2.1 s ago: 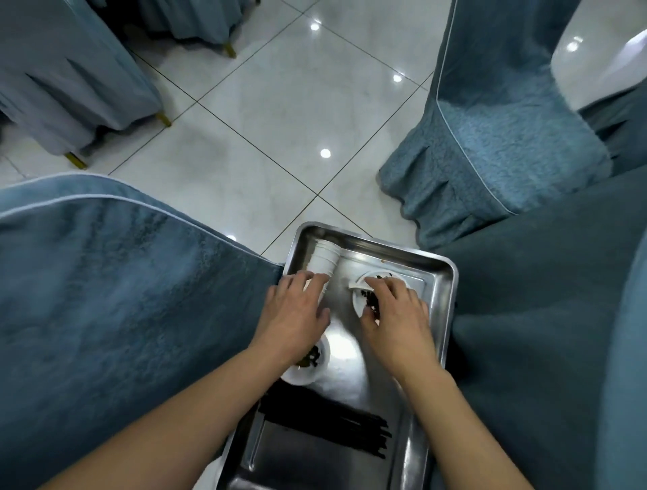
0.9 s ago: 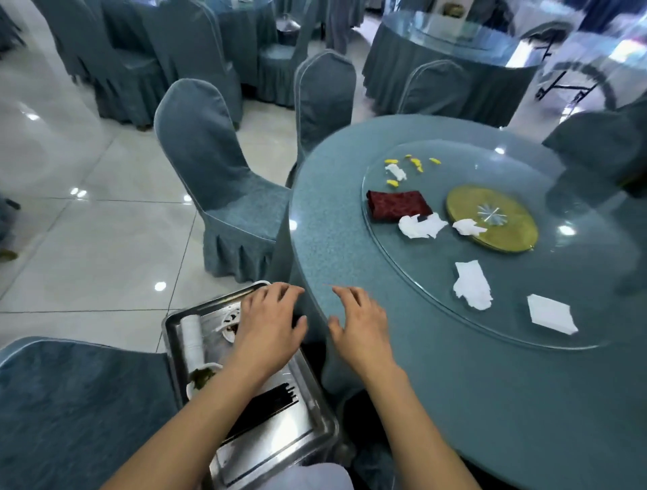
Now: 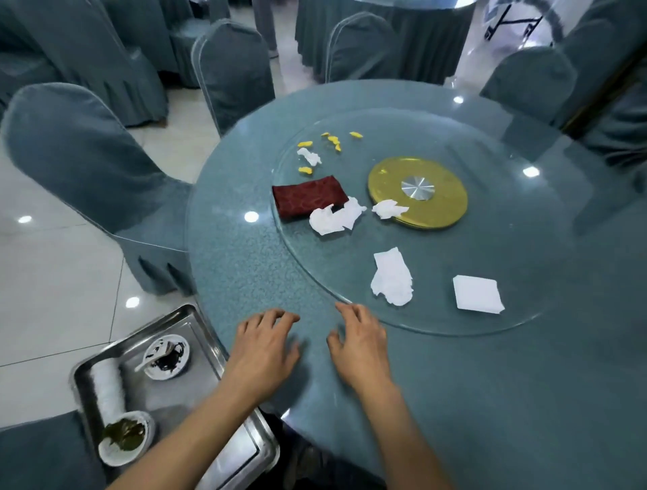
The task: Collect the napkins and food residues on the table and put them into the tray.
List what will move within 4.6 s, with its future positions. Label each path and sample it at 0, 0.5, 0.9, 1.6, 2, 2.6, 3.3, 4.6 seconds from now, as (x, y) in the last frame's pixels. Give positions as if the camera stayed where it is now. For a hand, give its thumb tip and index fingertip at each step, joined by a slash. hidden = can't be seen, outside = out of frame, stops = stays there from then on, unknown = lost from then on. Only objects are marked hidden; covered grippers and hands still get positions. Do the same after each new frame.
flat wrinkled white napkin: (392, 277) (392, 277) (392, 281) (351, 282) (335, 268) (348, 249) (342, 263) (338, 287)
large crumpled white napkin: (337, 217) (337, 217) (337, 217) (337, 217) (337, 217) (336, 214) (343, 229) (355, 272)
small crumpled white napkin: (389, 209) (389, 209) (389, 209) (389, 209) (389, 209) (386, 201) (371, 218) hidden
left hand: (297, 344)/(294, 326) (350, 320)/(346, 308) (391, 293)/(393, 278) (345, 292)/(350, 278) (334, 261)/(330, 256) (342, 237)/(339, 232) (335, 259)/(337, 242) (344, 281)/(348, 266)
right hand: (334, 335)/(338, 309) (396, 339)/(402, 318) (419, 306)/(426, 288) (393, 282)/(395, 267) (369, 253)/(370, 238) (376, 217)/(377, 199) (374, 220)/(369, 211) (461, 294)/(475, 278)

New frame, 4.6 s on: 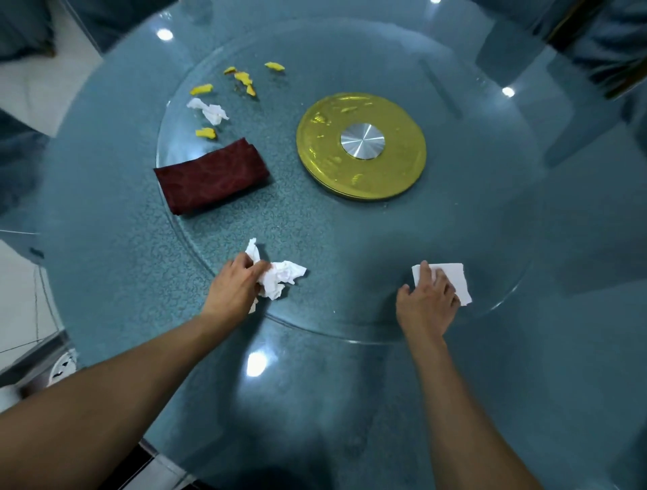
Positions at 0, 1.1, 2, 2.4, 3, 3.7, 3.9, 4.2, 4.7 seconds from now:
flat wrinkled white napkin: (265, 283) (104, 350) (139, 256) (136, 260) (99, 327) outside outside (84, 478) (110, 417)
large crumpled white napkin: (275, 273) (123, 329) (147, 247) (143, 251) (109, 312) outside outside (89, 464) (114, 405)
small twisted white tissue: (208, 111) (208, 111) (204, 109) (193, 111) (118, 238) (1, 456) outside (87, 452) (113, 399)
left hand: (259, 289)/(264, 267) (101, 360)/(96, 329) (132, 266)/(130, 242) (130, 272)/(126, 245) (94, 350)/(87, 317) outside outside outside/(74, 468) (112, 420)/(99, 400)
right hand: (407, 289)/(426, 267) (186, 304)/(182, 273) (195, 128)/(202, 119) (191, 133)/(196, 123) (131, 269)/(129, 253) outside/(25, 465) outside (100, 474)/(97, 456) (122, 417)/(121, 398)

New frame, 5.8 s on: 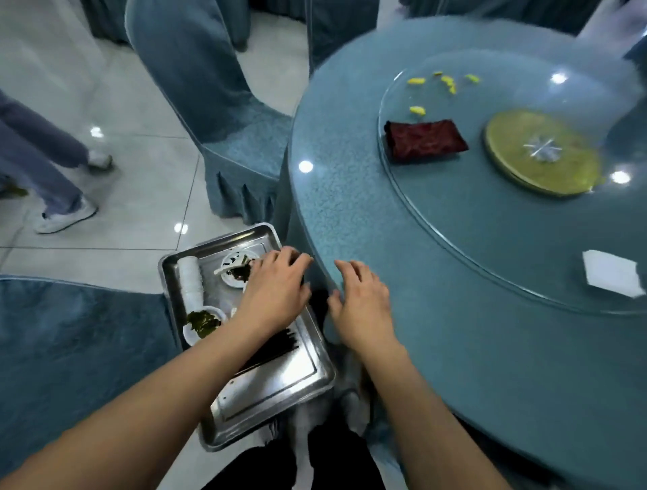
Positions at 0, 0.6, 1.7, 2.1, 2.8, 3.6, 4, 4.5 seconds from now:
folded square white napkin: (613, 273) (613, 273) (625, 273) (619, 278) (548, 300) (442, 314) (331, 352) (266, 396)
left hand: (309, 282)/(309, 258) (449, 286)/(449, 266) (605, 267)/(606, 249) (597, 274)/(593, 259) (531, 300)/(530, 294) (429, 311)/(422, 270) (318, 350)/(317, 341) (251, 401)/(243, 394)
right hand: (335, 293)/(339, 264) (492, 299)/(500, 272) (623, 306)/(632, 291) (610, 306)/(622, 291) (556, 318)/(566, 313) (455, 310)/(456, 293) (338, 348)/(333, 330) (277, 384)/(280, 372)

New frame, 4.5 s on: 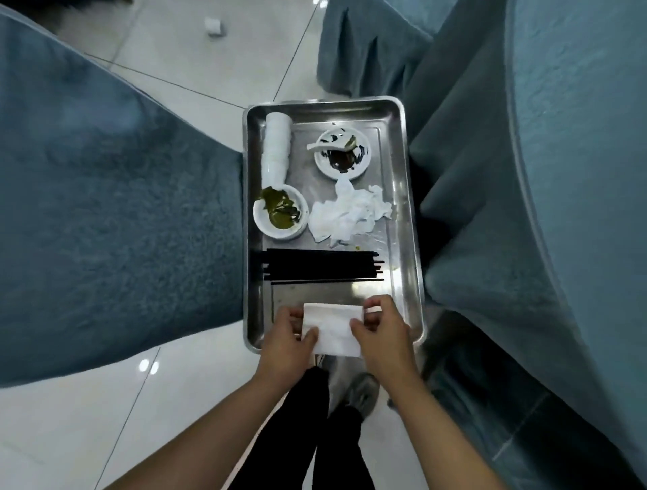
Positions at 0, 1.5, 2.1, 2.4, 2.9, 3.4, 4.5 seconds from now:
left hand: (313, 327)/(305, 315) (450, 225)/(458, 177) outside outside outside outside outside
right hand: (353, 322)/(362, 310) (512, 249)/(542, 184) outside outside outside outside outside

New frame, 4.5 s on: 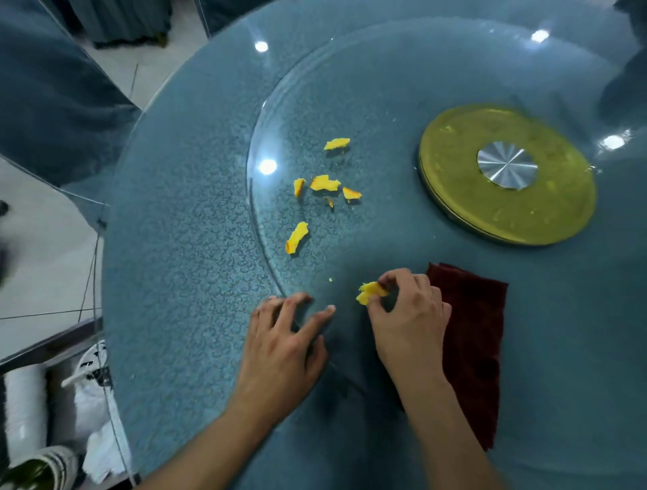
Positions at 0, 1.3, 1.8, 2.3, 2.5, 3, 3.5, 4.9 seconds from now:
chunky yellow peel piece: (371, 293) (308, 316) (321, 309) (318, 311) (321, 308) (311, 312) (324, 289) (322, 302)
long yellow peel strip: (296, 237) (339, 308) (305, 300) (302, 302) (303, 300) (298, 295) (311, 268) (313, 296)
wide yellow peel piece: (325, 184) (325, 184) (353, 255) (344, 264) (345, 267) (304, 313) (316, 286) (320, 309)
small yellow peel sliver: (299, 186) (299, 186) (299, 186) (299, 186) (299, 186) (322, 275) (315, 280) (317, 300)
oval yellow peel piece: (337, 143) (337, 143) (337, 143) (337, 143) (337, 143) (337, 143) (337, 143) (318, 287)
left hand: (318, 335)/(328, 308) (279, 295)/(312, 298) (296, 279)/(322, 280) (291, 284)/(318, 283) (293, 283)/(318, 279) (286, 280)/(312, 277) (300, 260)/(323, 255) (305, 276)/(331, 274)
right hand: (373, 294)/(380, 285) (337, 295)/(341, 289) (330, 263)/(349, 237) (345, 266)/(343, 263) (338, 273)/(340, 270) (325, 274)/(326, 266) (337, 233)/(332, 232) (399, 268)/(403, 254)

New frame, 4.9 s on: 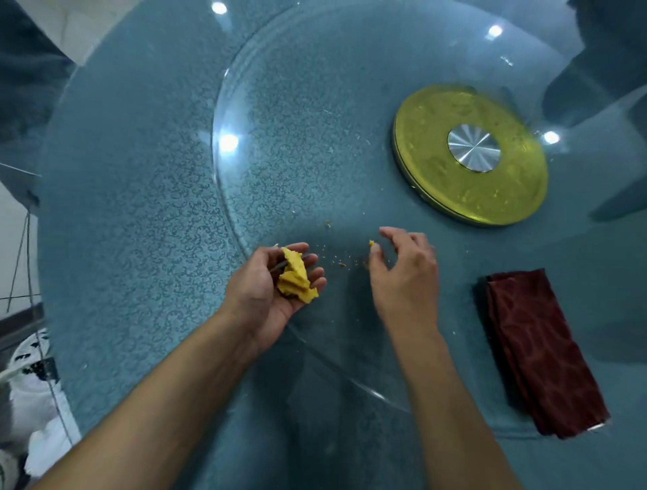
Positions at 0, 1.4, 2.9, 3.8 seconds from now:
chunky yellow peel piece: (296, 283) (128, 427) outside outside
long yellow peel strip: (291, 275) (81, 452) hidden outside
wide yellow peel piece: (298, 288) (85, 474) hidden outside
small yellow peel sliver: (294, 280) outside hidden outside
oval yellow peel piece: (295, 266) (18, 489) hidden outside
left hand: (281, 255)/(308, 253) (27, 452)/(81, 426) outside (245, 376)/(248, 338)
right hand: (376, 247)/(379, 233) (109, 409)/(96, 382) outside (313, 341)/(313, 299)

